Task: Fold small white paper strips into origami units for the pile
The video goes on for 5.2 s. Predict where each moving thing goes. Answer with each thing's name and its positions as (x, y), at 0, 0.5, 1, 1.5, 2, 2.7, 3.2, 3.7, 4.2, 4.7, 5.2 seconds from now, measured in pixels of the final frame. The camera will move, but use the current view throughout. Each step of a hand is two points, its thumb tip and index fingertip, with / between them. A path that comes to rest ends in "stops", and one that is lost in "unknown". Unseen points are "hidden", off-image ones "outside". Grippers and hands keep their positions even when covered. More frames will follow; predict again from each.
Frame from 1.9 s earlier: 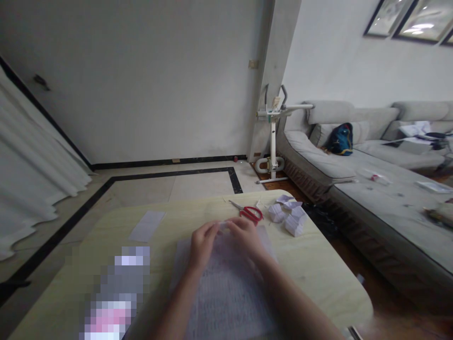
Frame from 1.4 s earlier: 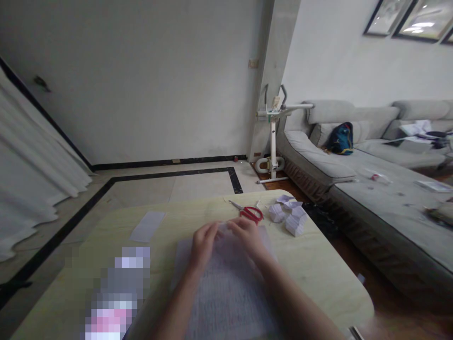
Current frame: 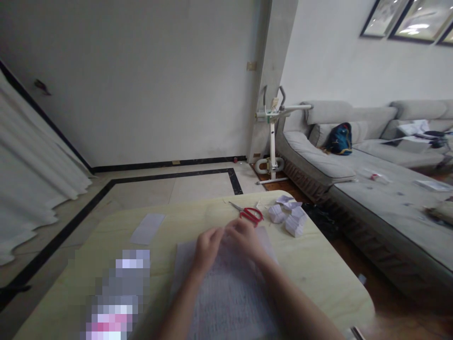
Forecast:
left hand: (224, 228)/(227, 237) (220, 225)/(222, 236) (220, 226)/(223, 236) (224, 229)/(223, 237) (230, 234)/(230, 226) (222, 228)/(226, 231) (222, 226)/(228, 234) (229, 232)/(230, 222) (228, 230)/(229, 222) (222, 229)/(224, 221) (219, 228)/(223, 224)
right hand: (228, 228)/(227, 231) (228, 226)/(232, 235) (228, 229)/(232, 239) (230, 226)/(232, 235) (232, 222)/(234, 233) (227, 225)/(229, 227) (227, 228)/(223, 222) (226, 227)/(226, 226) (227, 225)/(222, 223) (227, 229)/(224, 220) (228, 233)/(225, 230)

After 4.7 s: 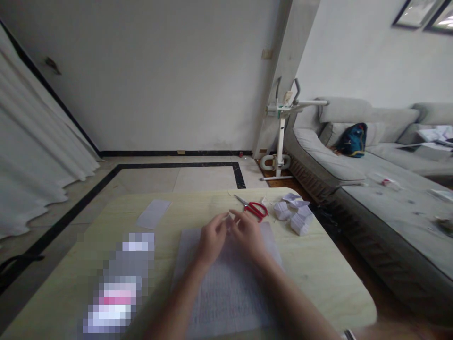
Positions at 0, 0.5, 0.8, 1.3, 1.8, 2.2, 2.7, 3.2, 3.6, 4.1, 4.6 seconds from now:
small folded white paper strip: (230, 216) (229, 220) (232, 221) (229, 220) (228, 221) (231, 221) (231, 221) (231, 223) (234, 222) (234, 224) (234, 227)
left hand: (227, 221)/(229, 214) (225, 220)/(228, 217) (229, 219)/(228, 216) (232, 222)/(229, 215) (231, 223)/(229, 233) (230, 224)/(228, 235) (227, 220)/(226, 231) (228, 222)/(226, 234) (235, 226)/(233, 235) (236, 235)/(233, 245) (234, 230)/(231, 239)
right hand: (232, 222)/(229, 212) (232, 225)/(230, 222) (237, 224)/(232, 221) (233, 218)/(233, 223) (233, 220)/(232, 227) (234, 219)/(235, 227) (230, 225)/(232, 234) (234, 222)/(238, 232) stops

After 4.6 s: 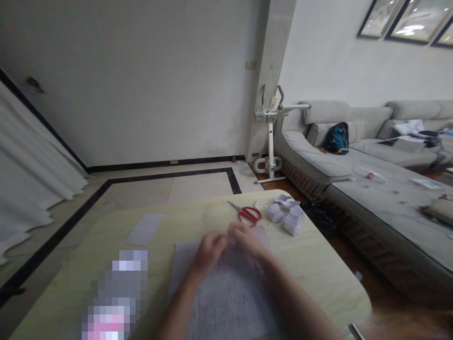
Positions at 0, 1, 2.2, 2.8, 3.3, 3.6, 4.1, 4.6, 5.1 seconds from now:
small folded white paper strip: (228, 234) (223, 228) stops
left hand: (228, 237)/(226, 247) (221, 229)/(220, 240) (220, 228)/(220, 228) (220, 228)/(221, 227) (221, 228)/(222, 228) (216, 224)/(217, 224) (214, 222)/(215, 223) (220, 225)/(220, 230) (220, 225)/(218, 234)
right hand: (230, 232)/(234, 240) (225, 228)/(232, 237) (225, 230)/(228, 236) (225, 231)/(227, 235) (227, 226)/(227, 230) (228, 223)/(228, 226) (227, 224)/(229, 226) (229, 222)/(230, 226) (225, 226)/(224, 229)

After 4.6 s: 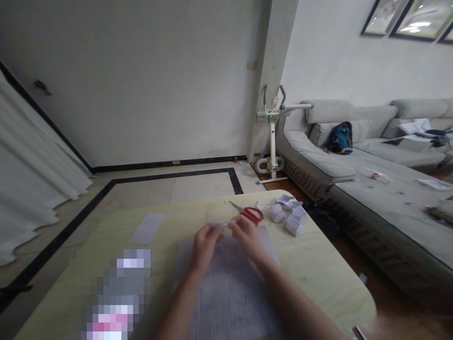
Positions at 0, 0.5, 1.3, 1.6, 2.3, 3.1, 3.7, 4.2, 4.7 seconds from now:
left hand: (222, 226)/(222, 231) (222, 226)/(220, 235) (225, 231)/(225, 237) (221, 228)/(221, 239) (223, 229)/(222, 239) (223, 230)/(222, 244) (226, 231)/(224, 243) (225, 231)/(224, 242) (227, 234)/(224, 245)
right hand: (231, 223)/(232, 227) (227, 227)/(226, 230) (229, 228)/(228, 230) (225, 228)/(226, 237) (227, 226)/(228, 238) (230, 230)/(232, 238) (229, 231)/(231, 240) (230, 228)/(231, 239) (232, 226)/(235, 238)

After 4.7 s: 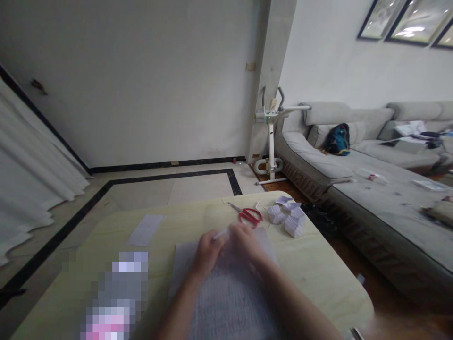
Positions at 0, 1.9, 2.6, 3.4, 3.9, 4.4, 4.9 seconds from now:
left hand: (225, 236)/(223, 247) (222, 231)/(220, 240) (218, 230)/(219, 239) (222, 229)/(221, 229) (222, 230)/(222, 230) stops
right hand: (230, 228)/(234, 240) (231, 228)/(221, 227) (224, 236)/(221, 231) (225, 233)/(220, 233) (226, 232)/(221, 233) (225, 237)/(222, 227) (224, 235)/(222, 228)

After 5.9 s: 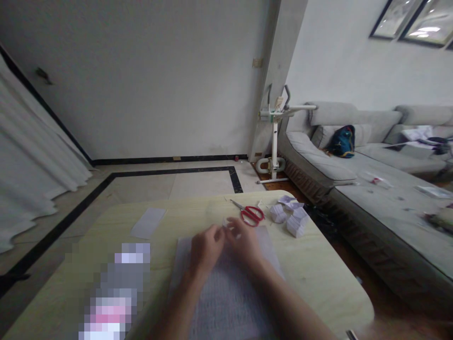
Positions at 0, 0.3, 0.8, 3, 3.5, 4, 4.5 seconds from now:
folded white origami unit: (294, 226) (294, 226) (294, 226) (229, 221) (233, 222) stops
left hand: (221, 231)/(222, 235) (224, 230)/(224, 229) (225, 227)/(227, 225) (224, 223)/(223, 222) (224, 224)/(226, 224) (228, 229)/(231, 225) (232, 232)/(234, 231)
right hand: (227, 230)/(226, 221) (228, 229)/(226, 223) (230, 227)/(228, 222) (237, 219)/(230, 222) (241, 217)/(235, 223) stops

